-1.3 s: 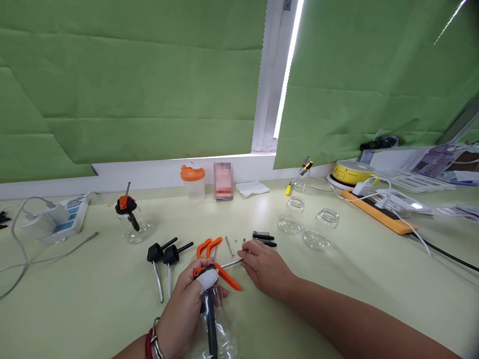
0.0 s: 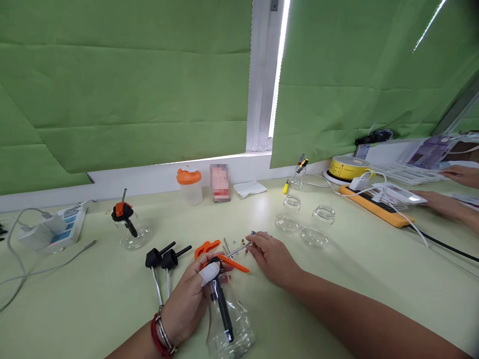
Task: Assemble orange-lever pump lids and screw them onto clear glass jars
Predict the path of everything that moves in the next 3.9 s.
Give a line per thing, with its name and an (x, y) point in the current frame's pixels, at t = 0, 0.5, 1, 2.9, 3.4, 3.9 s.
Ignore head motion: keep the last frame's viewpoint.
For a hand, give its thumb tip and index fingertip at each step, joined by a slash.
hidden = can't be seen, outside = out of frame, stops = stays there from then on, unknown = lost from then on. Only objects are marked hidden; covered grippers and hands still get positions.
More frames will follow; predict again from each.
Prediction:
black pump lid with orange lever: (214, 269) (198, 273) (201, 281) (217, 300) (210, 285) (212, 285)
clear glass jar: (228, 321) (242, 288) (244, 285) (278, 313) (326, 263) (307, 235)
left hand: (220, 261)/(225, 250) (208, 270)/(204, 251) (206, 260)/(205, 275) (219, 273)/(219, 299) (212, 262)/(210, 288) (215, 264)/(214, 288)
right hand: (251, 246)/(245, 243) (258, 270)/(240, 267) (257, 307)/(242, 263) (301, 331)/(294, 338) (316, 276)/(324, 247) (304, 251)/(313, 233)

